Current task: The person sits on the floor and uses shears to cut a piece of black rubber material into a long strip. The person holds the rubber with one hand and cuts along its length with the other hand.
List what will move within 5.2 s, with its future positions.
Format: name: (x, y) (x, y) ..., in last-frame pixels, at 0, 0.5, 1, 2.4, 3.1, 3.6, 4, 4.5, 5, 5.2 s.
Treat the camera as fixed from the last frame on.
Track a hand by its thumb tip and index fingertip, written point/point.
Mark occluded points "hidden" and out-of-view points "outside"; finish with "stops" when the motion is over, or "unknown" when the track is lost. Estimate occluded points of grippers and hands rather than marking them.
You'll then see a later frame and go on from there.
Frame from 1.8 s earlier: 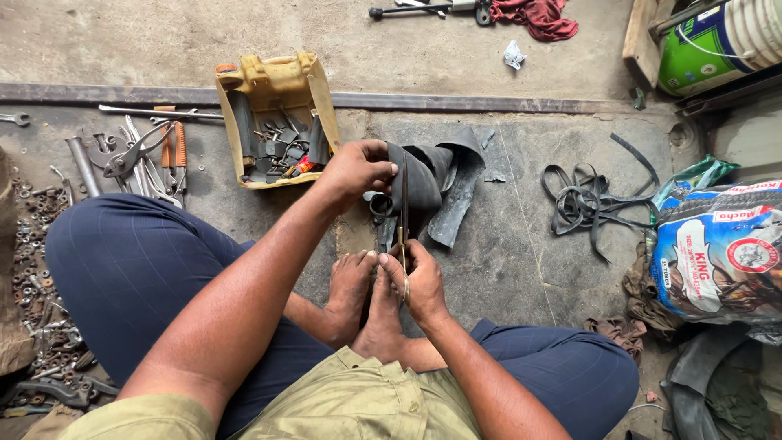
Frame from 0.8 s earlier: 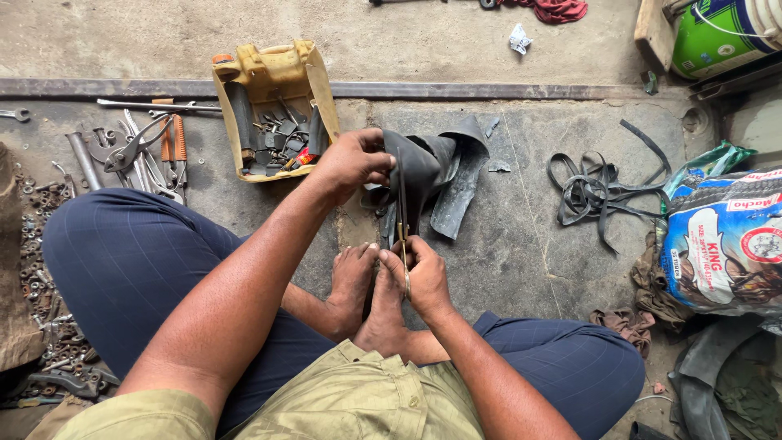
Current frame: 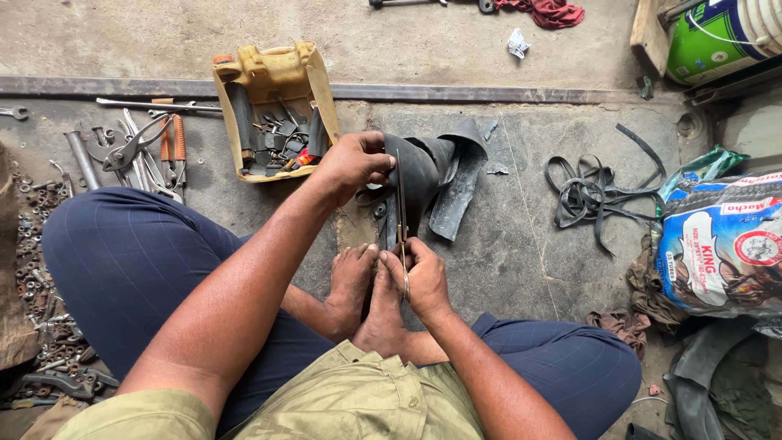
left hand: (394, 162)/(400, 153) (396, 174)/(402, 159) (401, 176)/(406, 165) (401, 171)/(408, 154) (394, 157)/(402, 149) (393, 153)/(400, 142) (404, 175)/(412, 154) (397, 160)/(405, 146) (398, 173)/(402, 145) (395, 160)/(403, 149)

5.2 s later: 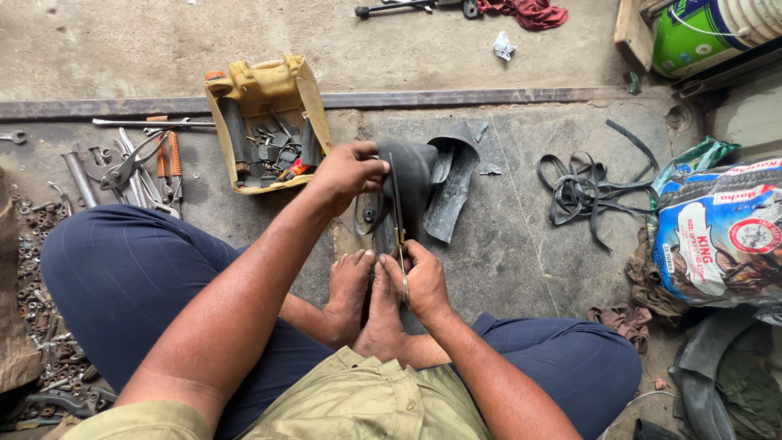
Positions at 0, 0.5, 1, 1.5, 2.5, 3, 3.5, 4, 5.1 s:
metal shears with brass handles: (398, 230) (402, 231) (400, 228) (398, 232) (403, 228) (405, 219) (412, 202) (409, 218) (404, 221)
black rubber sheet: (411, 176) (413, 180) (412, 175) (405, 173) (413, 182) (404, 164) (398, 131) (409, 154) (402, 151)
left hand: (387, 166)/(394, 155) (394, 182)/(398, 150) (390, 179)/(398, 155) (386, 164)/(394, 148) (394, 184)/(404, 166) (391, 149)/(400, 138) (385, 132)/(384, 107) (399, 175)/(389, 135) (391, 155)/(398, 134)
right hand: (382, 258)/(396, 262) (382, 258)/(396, 261) (380, 260)/(395, 259) (380, 261)/(394, 263) (381, 256)/(396, 254) (385, 244)/(403, 239) (393, 233)/(411, 210) (387, 247)/(402, 239) (380, 250)/(395, 242)

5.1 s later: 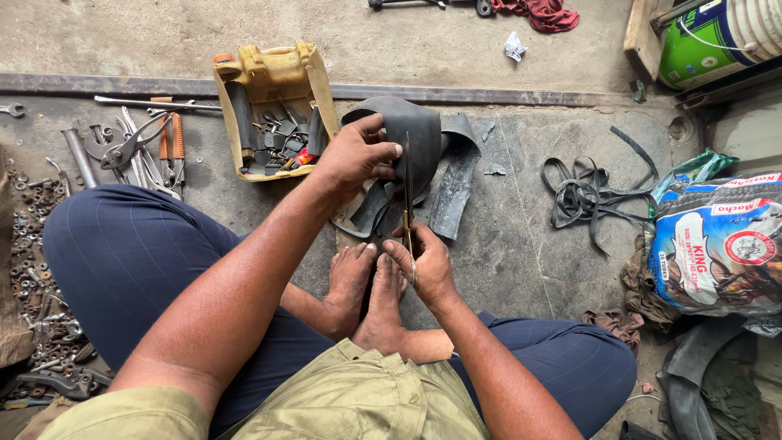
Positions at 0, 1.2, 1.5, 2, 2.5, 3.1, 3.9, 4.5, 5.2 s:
left hand: (399, 150)/(406, 129) (391, 152)/(399, 129) (392, 154)/(398, 131) (398, 167)/(406, 141) (397, 162)/(405, 137) (392, 154)/(400, 138) (392, 153)/(399, 142) (395, 161)/(401, 145) (395, 167)/(402, 150)

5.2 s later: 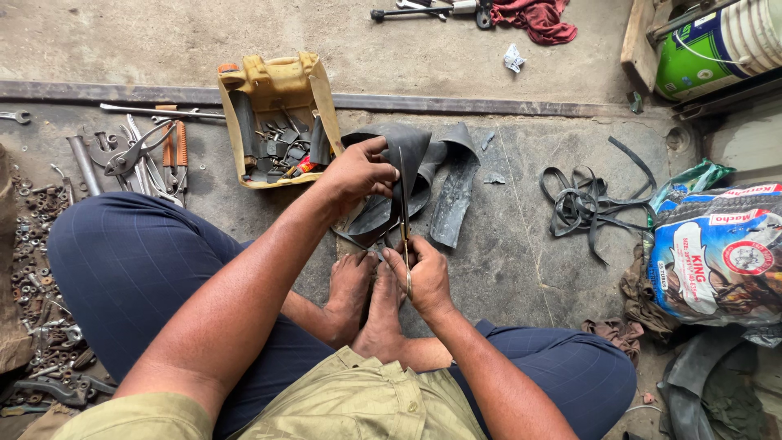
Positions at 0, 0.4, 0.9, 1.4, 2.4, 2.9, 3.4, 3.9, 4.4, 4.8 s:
black rubber sheet: (408, 164) (411, 173) (406, 169) (409, 171) (404, 172) (409, 179) (415, 186) (410, 179) stops

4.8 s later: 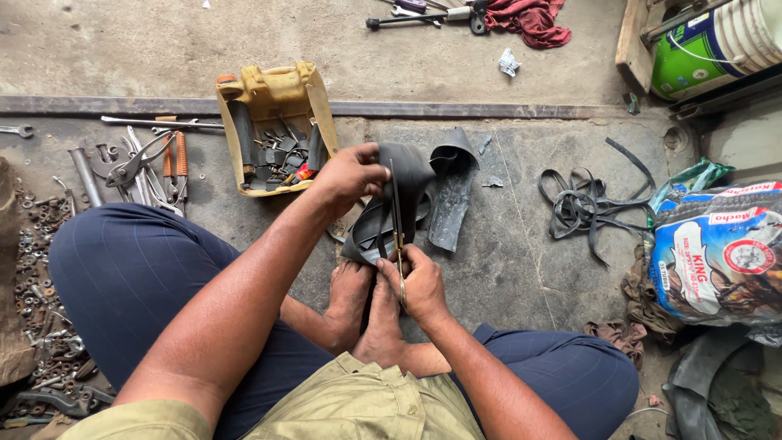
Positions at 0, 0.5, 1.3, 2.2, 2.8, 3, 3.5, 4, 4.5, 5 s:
black rubber sheet: (407, 182) (410, 182) (405, 180) (410, 180) (409, 176) (415, 182) (415, 182) (420, 160) (414, 185) (418, 185)
left hand: (388, 177)/(398, 162) (390, 178)/(395, 159) (387, 171)/(396, 156) (389, 179)/(396, 162) (390, 167)/(395, 145) (395, 180)/(396, 147) (393, 185)/(390, 149) (397, 169)/(404, 131) (396, 178)/(402, 169) (397, 183)/(391, 151)

